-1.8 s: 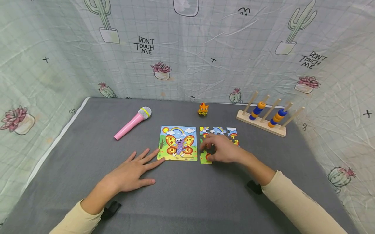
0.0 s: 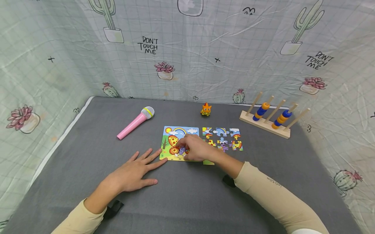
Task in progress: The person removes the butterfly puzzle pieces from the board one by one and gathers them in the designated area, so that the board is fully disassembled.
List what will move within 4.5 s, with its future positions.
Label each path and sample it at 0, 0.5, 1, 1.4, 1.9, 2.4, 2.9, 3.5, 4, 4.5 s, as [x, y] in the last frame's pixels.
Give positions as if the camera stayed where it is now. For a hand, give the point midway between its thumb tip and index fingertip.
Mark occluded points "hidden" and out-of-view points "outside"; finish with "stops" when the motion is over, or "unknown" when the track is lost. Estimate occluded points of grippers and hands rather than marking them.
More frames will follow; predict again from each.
puzzle piece with purple butterfly lower body: [180, 155] [180, 154] [180, 154] [181, 153] [181, 153] [183, 153] [187, 152] [198, 152] [205, 154] [212, 155]
right hand: [179, 153] [179, 153] [179, 153] [179, 153] [179, 153] [183, 153] [188, 153] [197, 153] [204, 154] [210, 155]

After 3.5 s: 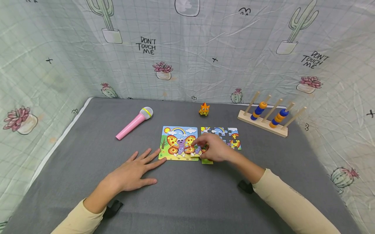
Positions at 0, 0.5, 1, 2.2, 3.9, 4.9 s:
puzzle piece with purple butterfly lower body: [196, 151] [204, 153] [210, 154] [223, 158] [223, 159] [221, 162]
right hand: [195, 152] [202, 153] [209, 154] [223, 158] [220, 155] [192, 151]

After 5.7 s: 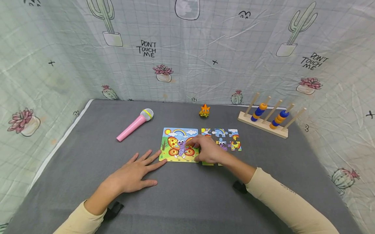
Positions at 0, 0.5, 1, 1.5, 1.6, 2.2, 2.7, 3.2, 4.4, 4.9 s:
corner puzzle piece with round orange wing: [191, 155] [191, 155] [190, 155] [191, 154] [191, 154] [197, 152] [208, 152] [217, 155] [239, 160] [239, 160]
right hand: [190, 154] [188, 155] [189, 156] [189, 155] [189, 155] [197, 153] [207, 154] [217, 155] [238, 161] [238, 161]

